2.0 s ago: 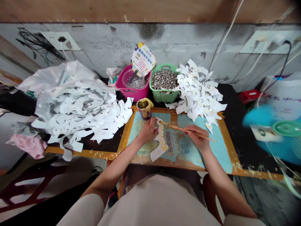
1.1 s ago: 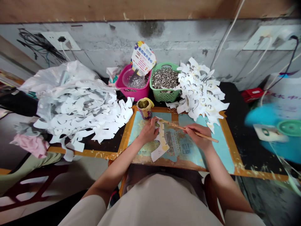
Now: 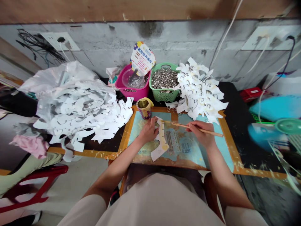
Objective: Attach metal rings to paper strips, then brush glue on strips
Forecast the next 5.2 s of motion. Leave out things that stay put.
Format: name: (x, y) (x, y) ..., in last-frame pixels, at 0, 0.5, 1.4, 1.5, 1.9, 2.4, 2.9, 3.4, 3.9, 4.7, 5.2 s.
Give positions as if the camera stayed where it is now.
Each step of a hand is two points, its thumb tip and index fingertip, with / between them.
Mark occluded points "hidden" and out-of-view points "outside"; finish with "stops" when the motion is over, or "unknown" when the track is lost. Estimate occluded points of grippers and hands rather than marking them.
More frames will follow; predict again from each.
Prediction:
long wooden glue brush: (193, 129) (196, 130) (194, 132) (196, 131) (195, 129) (198, 133) (197, 137) (201, 134) (210, 136) (197, 142) (204, 141)
white notched paper strip: (162, 140) (162, 140) (162, 140) (162, 140) (162, 140) (162, 140) (162, 140) (162, 139) (161, 139) (155, 138) (153, 142)
left hand: (157, 129)/(158, 119) (157, 129)/(158, 119) (155, 131)/(159, 120) (155, 130)/(159, 120) (155, 130)/(159, 120) (155, 131)/(159, 120) (155, 130)/(159, 121) (155, 130)/(159, 120) (155, 135)/(156, 134) (153, 138)/(148, 132) (153, 140)/(149, 132)
right hand: (189, 126)/(187, 128) (188, 127)/(188, 128) (188, 129)/(189, 131) (190, 128)/(190, 130) (191, 128)/(191, 130) (193, 130)/(192, 132) (192, 134)/(192, 137) (197, 129)/(194, 131) (212, 134)/(213, 131) (201, 142)/(201, 141) (211, 143)/(210, 142)

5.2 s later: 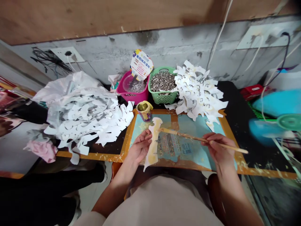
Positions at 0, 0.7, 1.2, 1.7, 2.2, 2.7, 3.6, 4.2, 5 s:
long wooden glue brush: (203, 140) (199, 149) (200, 148) (212, 139) (196, 142) (195, 136) (217, 133) (210, 144) (222, 147)
white notched paper strip: (153, 143) (153, 147) (155, 149) (153, 140) (150, 137) (151, 139) (156, 138) (173, 142) (167, 143)
left hand: (153, 141)/(149, 134) (153, 140)/(153, 130) (152, 139)/(150, 131) (150, 140)/(149, 127) (148, 137)/(141, 140) (149, 140)/(142, 131) (154, 140)/(147, 129) (170, 141)/(165, 127) (165, 141)/(162, 128)
right hand: (209, 142)/(209, 141) (211, 151)/(209, 149) (210, 149)/(209, 147) (222, 143)/(223, 141) (206, 144)/(206, 142) (205, 139)/(206, 136) (240, 136)/(225, 133) (222, 152)/(224, 149) (229, 156)/(235, 157)

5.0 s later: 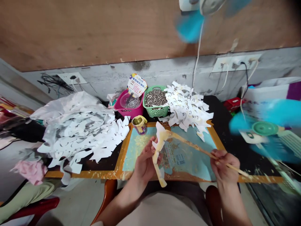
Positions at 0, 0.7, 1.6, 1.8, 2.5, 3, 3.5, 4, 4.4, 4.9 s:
long wooden glue brush: (208, 154) (210, 150) (273, 156) (245, 152) (216, 149) (181, 150) (196, 143) (141, 112) (140, 112) (141, 115)
white notched paper strip: (158, 153) (153, 152) (188, 148) (184, 148) (176, 148) (177, 146) (171, 153) stops
white notched paper strip: hidden hidden hidden hidden hidden hidden hidden (110, 140) (112, 140) (145, 155)
left hand: (156, 151)/(154, 139) (152, 149)/(151, 138) (183, 141)/(177, 135) unknown
right hand: (214, 162)/(220, 163) (219, 160)/(225, 160) outside/(285, 164) (279, 162)/(246, 151) (217, 155)/(211, 151) (178, 168)/(175, 163) (194, 147)/(194, 141) (135, 114)/(140, 118) (136, 115)/(142, 120) (137, 116)/(141, 119)

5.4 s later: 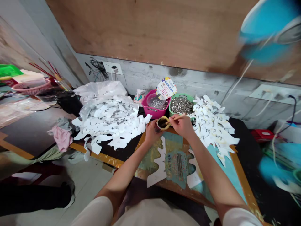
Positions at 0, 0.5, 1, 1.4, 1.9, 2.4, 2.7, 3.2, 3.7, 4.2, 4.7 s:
long wooden glue brush: (175, 119) (170, 127) (201, 134) (202, 132) (208, 127) (207, 158) (201, 164) (192, 162) (188, 167) (187, 180) (204, 159)
left hand: (163, 130)/(159, 120) (158, 129)/(154, 120) (157, 130)/(152, 121) (162, 133)/(156, 122) (162, 132)/(154, 119) (162, 143)/(162, 135) (160, 142)/(164, 139) (161, 151)/(161, 140) (163, 161)/(160, 140) (166, 168)/(160, 142) (165, 168)/(160, 142)
right hand: (170, 118)/(170, 123) (165, 126)/(165, 132) (203, 130)/(196, 131) (209, 130)/(203, 131) (224, 136)/(222, 137) (222, 161)/(220, 162) (210, 165)/(208, 168) (194, 160)/(193, 164) (189, 163)/(187, 169) (184, 180)/(180, 174) (199, 157)/(200, 150)

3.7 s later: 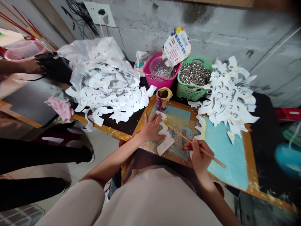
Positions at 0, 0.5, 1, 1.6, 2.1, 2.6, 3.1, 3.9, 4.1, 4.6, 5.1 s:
long wooden glue brush: (193, 144) (190, 156) (213, 137) (207, 123) (204, 127) (203, 124) (211, 130) (216, 132) (215, 133) (211, 134) (210, 126)
left hand: (165, 136)/(163, 115) (168, 142)/(164, 118) (168, 142)/(163, 117) stops
right hand: (194, 140)/(191, 146) (187, 155)/(183, 149) (208, 135)/(210, 128) (205, 121)/(202, 123) (197, 124)/(197, 126) (203, 121)/(201, 124) (205, 127)/(205, 130) (211, 129)/(208, 131) (208, 131)/(206, 133) (206, 131)/(204, 133) (208, 123)/(204, 125)

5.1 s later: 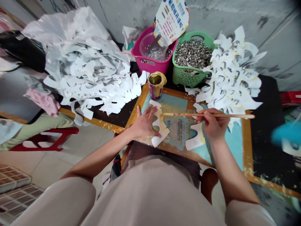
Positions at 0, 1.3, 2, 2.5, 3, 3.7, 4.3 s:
long wooden glue brush: (207, 115) (194, 106) (194, 109) (197, 118) (200, 116) (210, 125) (228, 127)
white notched paper strip: (161, 124) (161, 124) (159, 123) (158, 121) (157, 122) (157, 123) (155, 119)
left hand: (161, 135)/(158, 107) (161, 136)/(157, 107) (151, 106)/(149, 102) (151, 102)/(149, 102) (151, 104)/(149, 106) (149, 107)/(150, 109) (147, 108)/(144, 108)
right hand: (205, 112)/(201, 113) (191, 104)/(188, 104) (194, 108)/(190, 108) (202, 118)/(199, 116) (206, 117)/(204, 114) (215, 125)/(212, 122) (231, 130)/(228, 125)

